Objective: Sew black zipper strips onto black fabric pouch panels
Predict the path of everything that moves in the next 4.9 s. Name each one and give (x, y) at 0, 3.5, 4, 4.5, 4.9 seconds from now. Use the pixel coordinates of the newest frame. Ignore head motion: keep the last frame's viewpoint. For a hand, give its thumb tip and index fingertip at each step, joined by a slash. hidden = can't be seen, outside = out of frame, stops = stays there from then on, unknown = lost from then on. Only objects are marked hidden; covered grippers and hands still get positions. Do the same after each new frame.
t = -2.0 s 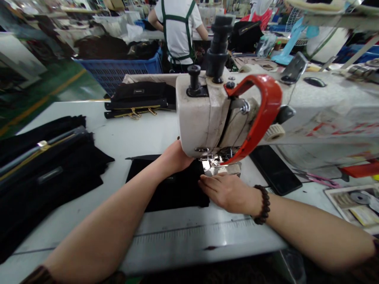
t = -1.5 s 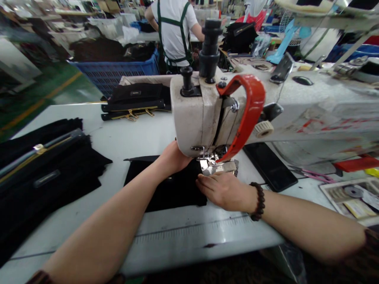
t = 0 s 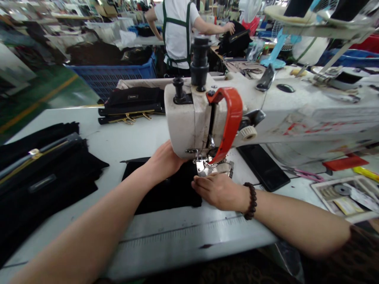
black fabric pouch panel with zipper: (168, 185) (160, 180) stops
left hand: (187, 156)/(190, 154) (191, 188)/(198, 173) stops

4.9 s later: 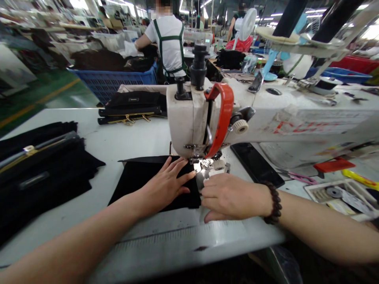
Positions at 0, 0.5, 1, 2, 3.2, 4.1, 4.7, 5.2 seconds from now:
black fabric pouch panel with zipper: (156, 181) (156, 178) (155, 179) (157, 177) (155, 178) (157, 174) stops
left hand: (189, 189)/(195, 174) (189, 190)/(194, 171) (187, 189)/(193, 180) (183, 186)/(190, 182) (187, 199)/(194, 194) (187, 194)/(194, 189) stops
right hand: (204, 221)/(212, 206) (201, 207)/(211, 195) (220, 186)/(212, 171) (204, 199)/(206, 200) (199, 201)/(199, 200) (198, 193)/(200, 194) (204, 189)/(210, 192) (203, 189)/(201, 188)

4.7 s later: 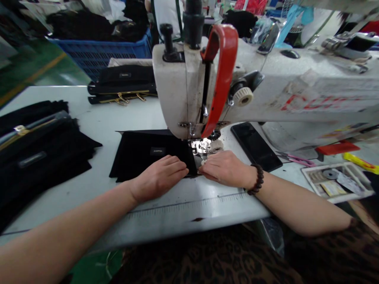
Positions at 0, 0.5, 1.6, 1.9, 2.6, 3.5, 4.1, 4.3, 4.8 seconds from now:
black fabric pouch panel with zipper: (154, 155) (155, 155) (154, 146) (154, 146) (155, 149) (154, 145) (154, 135) stops
left hand: (183, 175)/(189, 173) (182, 173)/(189, 171) (182, 167)/(189, 166) (187, 163)/(189, 164) (189, 168)/(191, 167) (182, 167)/(190, 165) (182, 154)/(186, 153) (182, 151)/(187, 150) (180, 149)/(188, 148)
right hand: (201, 169)/(207, 172) (200, 169)/(198, 169) (195, 166)/(197, 169) (195, 164)/(196, 166) (199, 164)/(197, 165) (202, 170)/(193, 165) (199, 159)/(192, 154) stops

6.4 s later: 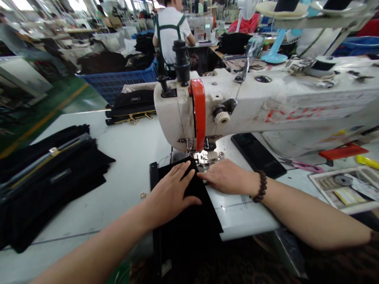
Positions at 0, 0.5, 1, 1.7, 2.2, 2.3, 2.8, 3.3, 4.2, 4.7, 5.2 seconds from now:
black fabric pouch panel with zipper: (185, 215) (178, 206) (180, 208) (182, 206) (182, 205) (182, 205) (181, 203) (178, 207) (175, 192) (173, 178) (175, 173)
left hand: (200, 208)/(196, 174) (166, 205)/(172, 208) (181, 239)/(204, 222) (194, 248)/(214, 230) (198, 246)/(213, 231) (198, 246)/(213, 231) (195, 247)/(211, 231) (192, 234)/(203, 212) (192, 193)/(199, 181) (187, 214)/(196, 192) (185, 210)/(197, 203)
right hand: (208, 180)/(201, 178) (214, 240)/(205, 218) (216, 246)/(212, 242) (221, 253)/(226, 263) (224, 252)/(228, 261) (224, 252)/(226, 259) (223, 245)/(215, 240) (217, 247)/(217, 253) (211, 232)/(203, 230) (206, 214)/(201, 213) (202, 213)/(208, 215)

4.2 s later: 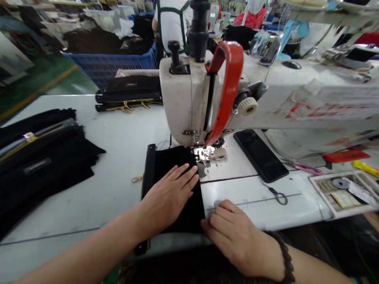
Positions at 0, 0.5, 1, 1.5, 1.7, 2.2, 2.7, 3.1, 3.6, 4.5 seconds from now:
black fabric pouch panel with zipper: (174, 189) (172, 174) (174, 169) (172, 156) (171, 152) (169, 143) (164, 136) (159, 135) (157, 135) (159, 189)
left hand: (192, 191)/(199, 178) (187, 213)/(198, 191) (185, 210)/(197, 201) (183, 188)/(193, 183) (183, 181)/(192, 177) (179, 170)/(189, 166) (181, 165)/(191, 160) (179, 155)/(189, 154) (182, 154)/(189, 153) (186, 207)/(193, 195)
right hand: (213, 234)/(203, 231) (209, 214)/(202, 213) (203, 213)/(208, 214) (198, 190)/(202, 192) (198, 183)/(201, 187) (201, 170)/(195, 168) (202, 165)/(197, 165) (203, 166)/(198, 168) (203, 167)/(198, 168) (208, 195)/(201, 189)

